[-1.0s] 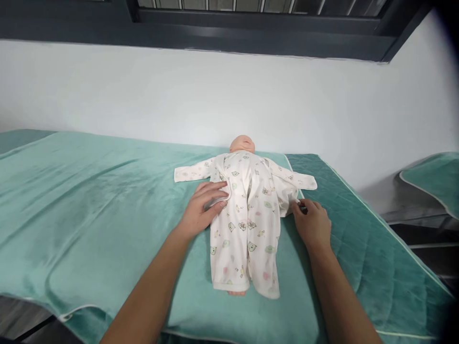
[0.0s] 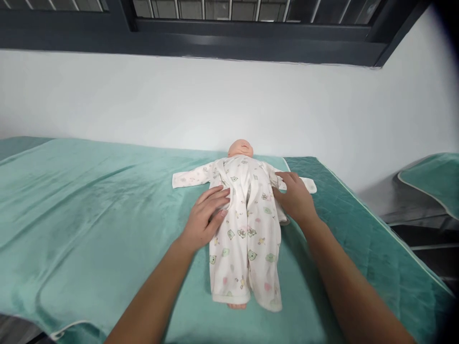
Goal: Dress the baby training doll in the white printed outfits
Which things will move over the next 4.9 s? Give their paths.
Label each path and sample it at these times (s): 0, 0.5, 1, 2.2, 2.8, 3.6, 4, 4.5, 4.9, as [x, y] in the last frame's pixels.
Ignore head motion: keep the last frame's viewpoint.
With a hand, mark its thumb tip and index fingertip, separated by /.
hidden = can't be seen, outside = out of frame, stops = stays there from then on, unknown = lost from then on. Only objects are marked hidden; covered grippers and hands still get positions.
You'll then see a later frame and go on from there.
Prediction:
left hand: [224, 212]/[231, 203] [226, 214]/[233, 201] [227, 211]/[231, 197] [236, 154]/[239, 149] [238, 155]/[238, 156] [242, 156]/[242, 156] [243, 157]/[242, 155] [239, 159]/[244, 161] [239, 159]/[244, 158]
right hand: [274, 187]/[274, 175] [288, 170]/[284, 174] [257, 172]/[249, 170] [250, 172]/[255, 165] [247, 159]/[251, 165] [246, 156]/[243, 157] [242, 161]/[243, 160] [247, 161]/[245, 164] [250, 164]/[246, 160]

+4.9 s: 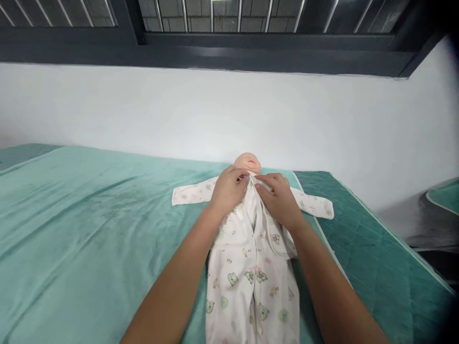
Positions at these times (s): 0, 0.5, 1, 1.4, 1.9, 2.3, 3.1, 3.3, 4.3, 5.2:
left hand: [247, 177]/[252, 176] [248, 190]/[249, 189] [256, 185]/[256, 189] [256, 189]/[256, 191] [258, 191]/[256, 186] [255, 192]/[252, 181] [249, 192]/[252, 187] [248, 193]/[250, 194] [261, 205]/[256, 209] [258, 212]/[256, 208]
right hand: [260, 184]/[255, 178] [258, 193]/[260, 196] [263, 188]/[260, 190] [259, 191]/[259, 188] [255, 197]/[256, 193] [253, 199]/[256, 190] [255, 199]/[257, 191] [261, 198]/[260, 194] [264, 207]/[264, 213] [260, 213]/[258, 208]

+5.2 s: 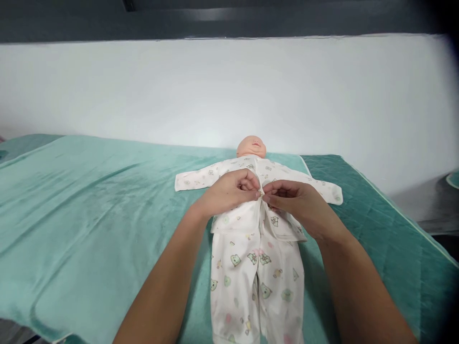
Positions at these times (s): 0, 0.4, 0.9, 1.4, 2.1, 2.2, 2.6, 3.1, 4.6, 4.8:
left hand: [262, 195]/[259, 191] [263, 196]/[259, 191] [259, 197]/[262, 189] [255, 184]/[258, 187] [261, 193]/[262, 171] [261, 192]/[261, 172] [258, 186]/[259, 176] [259, 171]/[261, 158] [253, 172]/[258, 163] [250, 171]/[255, 166]
right hand: [264, 195]/[262, 191] [261, 199]/[259, 195] [261, 197]/[259, 195] [269, 185]/[269, 185] [266, 185]/[263, 174] [266, 185]/[263, 174] [267, 185]/[262, 175] [265, 186]/[264, 167] [255, 172]/[253, 161] [262, 170]/[258, 161]

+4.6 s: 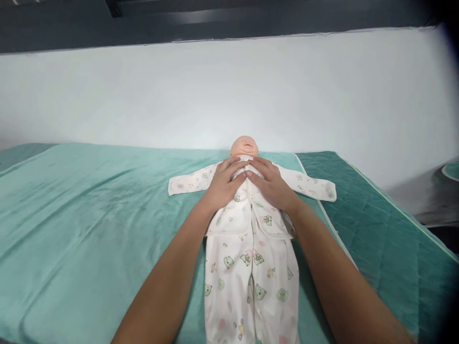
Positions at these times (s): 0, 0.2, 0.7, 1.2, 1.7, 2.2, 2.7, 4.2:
white printed baby shirt: [249, 192] [249, 191] [250, 194] [251, 196] [251, 196] [251, 196] [253, 204] [253, 204]
left hand: [245, 173]/[251, 164] [242, 172]/[248, 167] [197, 189]/[197, 175] [186, 197]/[174, 185] [167, 196]/[174, 187] [166, 199]/[171, 187] [200, 265]/[216, 252] outside
right hand: [248, 173]/[246, 162] [254, 171]/[251, 162] [303, 188]/[306, 179] [319, 198]/[323, 192] [317, 199]/[320, 194] [321, 200]/[324, 188] [305, 316]/[297, 277] outside/[301, 333]

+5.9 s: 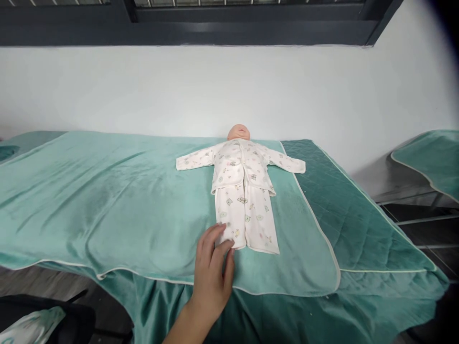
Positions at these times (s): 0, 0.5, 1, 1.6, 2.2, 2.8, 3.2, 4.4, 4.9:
white printed baby shirt: [242, 165] [242, 165] [242, 165] [241, 164] [241, 164] [241, 163] [241, 155] [241, 161] [241, 160]
white printed baby pants: [245, 215] [244, 215] [244, 215] [244, 217] [244, 217] [243, 217] [242, 202] stops
baby training doll: [242, 176] [242, 176] [242, 176] [242, 176] [242, 176] [241, 176] [241, 166] [241, 172] [241, 172]
left hand: [226, 252]/[234, 244] [226, 255]/[235, 249] [220, 248]/[224, 238] [217, 188]/[219, 190] [210, 183]/[211, 185] [228, 162]/[221, 162] [228, 153]/[221, 154] [186, 163]/[187, 154] [182, 159]/[183, 153]

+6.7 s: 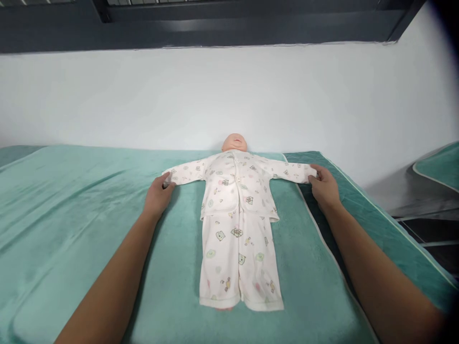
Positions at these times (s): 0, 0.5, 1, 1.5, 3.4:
white printed baby shirt: [237, 182] [238, 182] [238, 182] [237, 182] [246, 185]
left hand: [174, 183]/[169, 173] [175, 184]/[173, 177] [174, 184]/[174, 177] [172, 183]/[169, 174] outside
right hand: [308, 177]/[309, 166] [305, 179]/[301, 169] [305, 178]/[301, 170] [313, 175]/[312, 169] unknown

